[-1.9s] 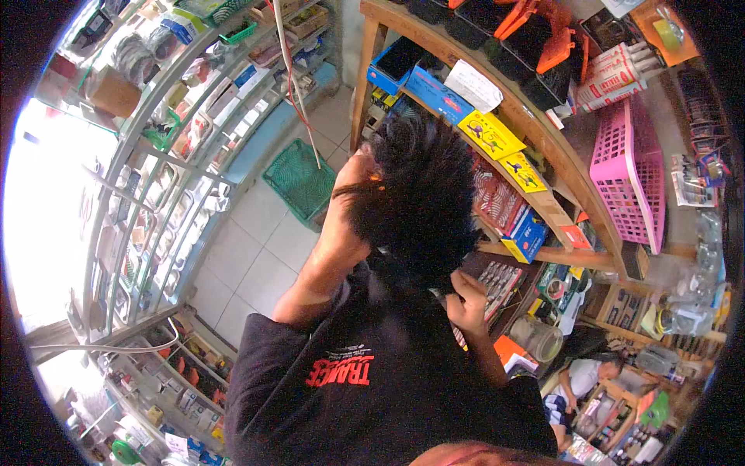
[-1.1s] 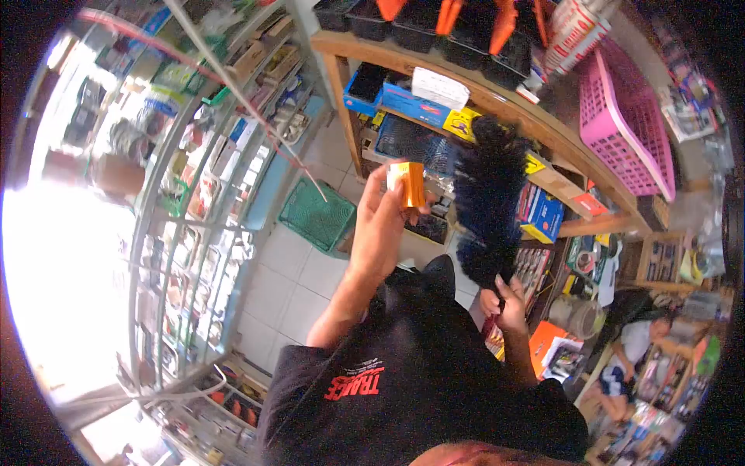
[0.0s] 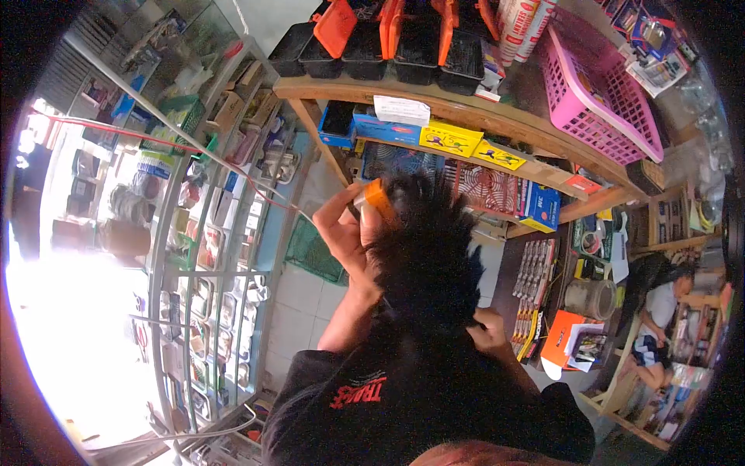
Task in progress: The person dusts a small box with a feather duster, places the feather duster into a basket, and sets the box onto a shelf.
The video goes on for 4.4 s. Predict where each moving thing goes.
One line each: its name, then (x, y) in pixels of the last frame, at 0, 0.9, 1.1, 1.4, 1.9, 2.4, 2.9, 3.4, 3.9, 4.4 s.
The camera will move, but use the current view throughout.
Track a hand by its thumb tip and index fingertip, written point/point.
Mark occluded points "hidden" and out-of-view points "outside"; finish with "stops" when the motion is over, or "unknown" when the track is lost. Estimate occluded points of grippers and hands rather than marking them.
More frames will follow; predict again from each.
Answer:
black feather duster with pink handle: (428, 256) (433, 256) (479, 190) (421, 167) (406, 166) (397, 188) (394, 195) (384, 220) (446, 198) (402, 259)
small orange and white box: (376, 203) (361, 212) (390, 222) (413, 234) (402, 226) (401, 231) (374, 219) (347, 210) (313, 199) (310, 215)
left hand: (375, 210)/(347, 188) (341, 208)/(332, 187) (374, 214)/(372, 198) (401, 223)/(386, 199) (391, 215)/(385, 196) (386, 210)/(395, 211) (360, 205)/(376, 196) (353, 207)/(370, 186) (307, 201)/(305, 189) (304, 227)/(291, 203)
right hand: (462, 329)/(461, 309) (476, 311)/(470, 290) (480, 274)/(482, 266) (450, 268)/(451, 253) (440, 260)/(440, 257) (454, 260)/(453, 238) (455, 260)/(449, 233) (459, 269)/(448, 244) (475, 278)/(473, 263) (453, 320)/(445, 300)

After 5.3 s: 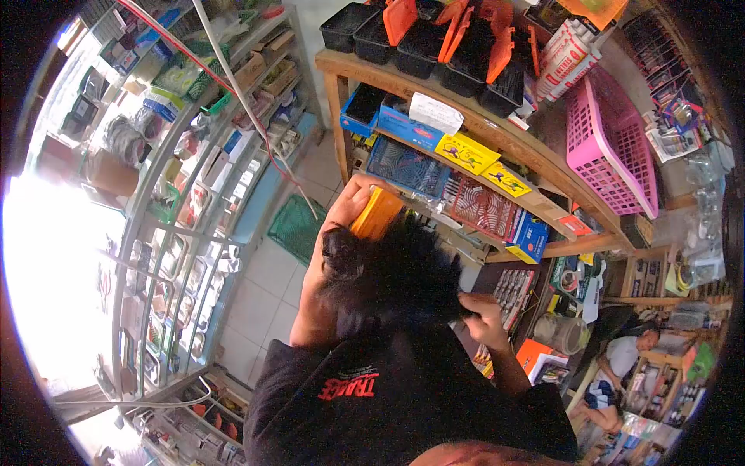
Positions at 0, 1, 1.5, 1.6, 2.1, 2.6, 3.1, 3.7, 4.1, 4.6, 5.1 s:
black feather duster with pink handle: (402, 277) (412, 259) (448, 215) (486, 208) (449, 213) (442, 224) (417, 246) (424, 233) (408, 233) (403, 242) (417, 230)
small orange and white box: (376, 213) (387, 199) (373, 198) (373, 202) (381, 200) (380, 196) hidden hidden hidden (391, 200) (357, 201)
left hand: (360, 192)/(383, 193) (373, 183)/(391, 187) (363, 171)/(385, 173) (359, 182)/(381, 185) (365, 181)/(387, 178) (374, 190)/(402, 192) (366, 200)/(387, 186) (392, 231)/(401, 212) (384, 209)/(386, 187) (379, 225)/(380, 211) (363, 206)/(354, 183)
right hand: (468, 316)/(457, 293) (478, 306)/(472, 287) (486, 292)/(484, 272) (492, 293)/(492, 281) (484, 286)/(486, 266) (478, 291)/(480, 274) (475, 305)/(474, 286) (460, 308)/(463, 289) (444, 313)/(449, 296) stops

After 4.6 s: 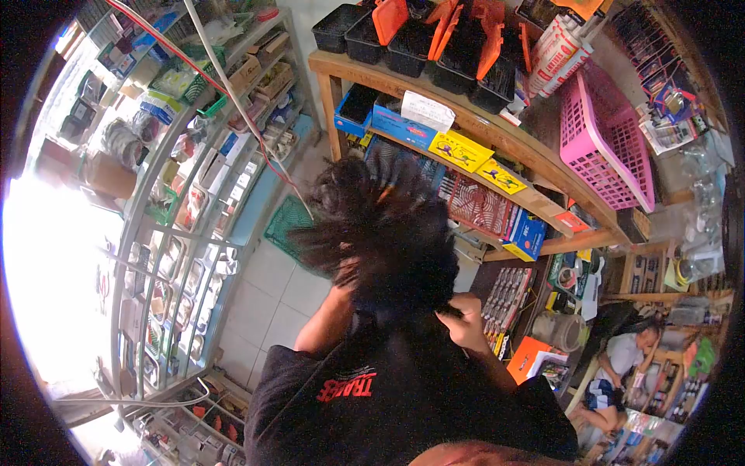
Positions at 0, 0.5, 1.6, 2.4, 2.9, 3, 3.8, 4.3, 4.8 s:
black feather duster with pink handle: (396, 239) (410, 226) (385, 220) (422, 205) (414, 219) (430, 213) (449, 206) (427, 228) (403, 238)
small orange and white box: (382, 196) (346, 195) hidden (381, 217) (391, 205) (393, 202) (407, 211) hidden hidden
left hand: (370, 221)/(371, 206) (352, 200)/(343, 179) (360, 235)/(354, 211) (369, 209)/(387, 194) (378, 205)/(392, 191) (390, 204)/(402, 189) (392, 196)/(415, 202) (376, 189)/(398, 175) (367, 211)/(380, 203)
right hand: (435, 317)/(439, 301) (436, 314)/(441, 297) (421, 303)/(432, 288) (448, 286)/(447, 275) (453, 296)/(455, 279) (458, 286)/(457, 272) (467, 277)/(464, 268) (472, 298)/(470, 278) (446, 307)/(446, 291)

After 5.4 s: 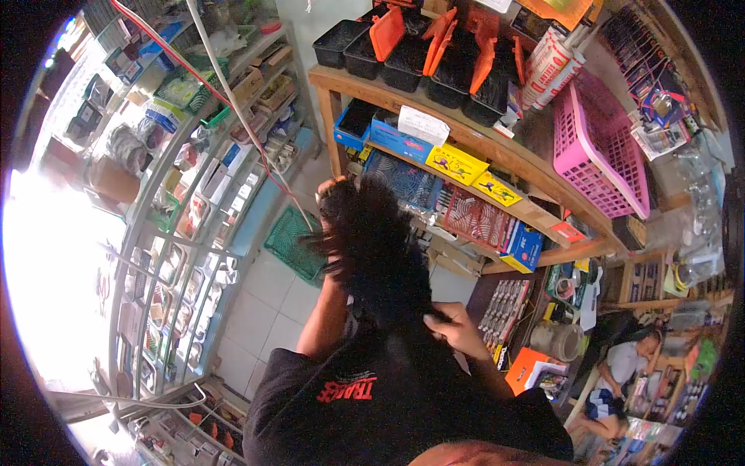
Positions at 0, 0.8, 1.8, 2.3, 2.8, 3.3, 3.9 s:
black feather duster with pink handle: (378, 256) (437, 209) (482, 232) (473, 249) (485, 236) (413, 252) (413, 252)
small orange and white box: (339, 184) (404, 202) hidden hidden (414, 246) hidden hidden
left hand: (322, 197)/(343, 194) (383, 193)/(413, 198) (495, 207)/(487, 188) (486, 220)/(491, 206) (398, 225)/(426, 249) (337, 243)/(353, 226) (350, 256)/(368, 226)
right hand: (427, 315)/(423, 311) (428, 319)/(426, 308) (489, 337)/(490, 341) (496, 339)/(490, 343) (514, 310)/(506, 288) (478, 292)/(470, 277) (481, 289)/(480, 286)

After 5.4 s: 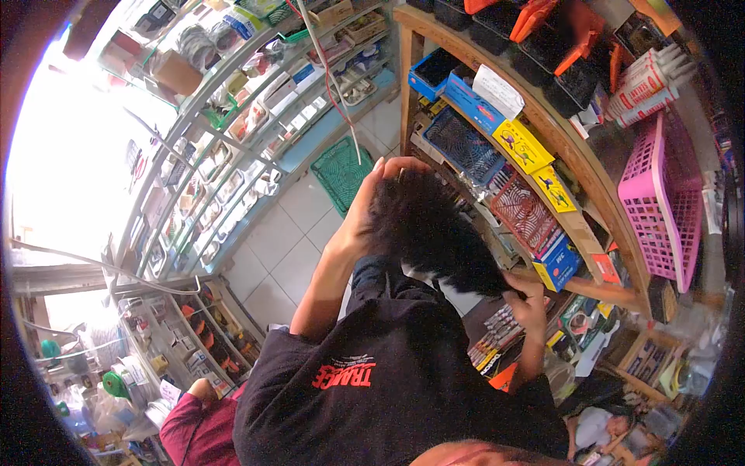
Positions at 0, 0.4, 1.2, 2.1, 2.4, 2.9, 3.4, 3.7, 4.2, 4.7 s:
black feather duster with pink handle: (433, 233) (440, 239) (447, 224) (439, 235) (440, 231) (444, 230) (418, 244) (528, 181) (654, 189) (670, 189)
small orange and white box: hidden hidden hidden hidden (370, 215) (383, 220) (390, 210) (393, 205) (384, 209) (410, 228)
left hand: (377, 162)/(410, 158) (381, 167)/(425, 176) (394, 174)/(421, 169) (366, 169)/(393, 182) (331, 179)/(400, 186) (330, 185)/(399, 189) (317, 183)/(390, 186) (368, 172)/(401, 192) (370, 186)/(389, 196) (405, 206)/(412, 212)
right hand: (504, 296)/(503, 273) (503, 300)/(502, 279) (499, 300)/(501, 279) (500, 307)/(498, 287) (496, 310)/(492, 291) (495, 304)/(495, 287) (490, 310)/(488, 290) (541, 273)/(543, 259) (639, 272)/(655, 247) (708, 223)/(691, 212)

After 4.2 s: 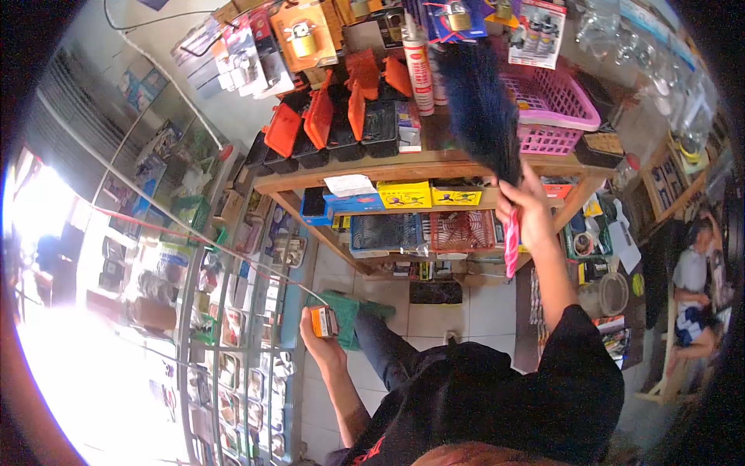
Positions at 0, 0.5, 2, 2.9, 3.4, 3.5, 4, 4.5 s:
black feather duster with pink handle: (483, 116) (496, 97) stops
small orange and white box: (324, 322) (341, 320) (457, 162) (428, 130) stops
left hand: (304, 314)/(320, 312) (325, 310)/(334, 310) (429, 189)/(426, 163) (427, 161)/(415, 128) (441, 166)/(424, 130) (445, 166)/(426, 130) (446, 167)/(429, 127) (437, 159)/(424, 134)
right hand: (507, 185)/(507, 152) (517, 76)/(507, 91) (458, 171)/(456, 150) (436, 136)/(429, 115) (560, 148)/(552, 142) (556, 97)/(551, 94) (553, 125)/(540, 106) (564, 105)/(552, 89)

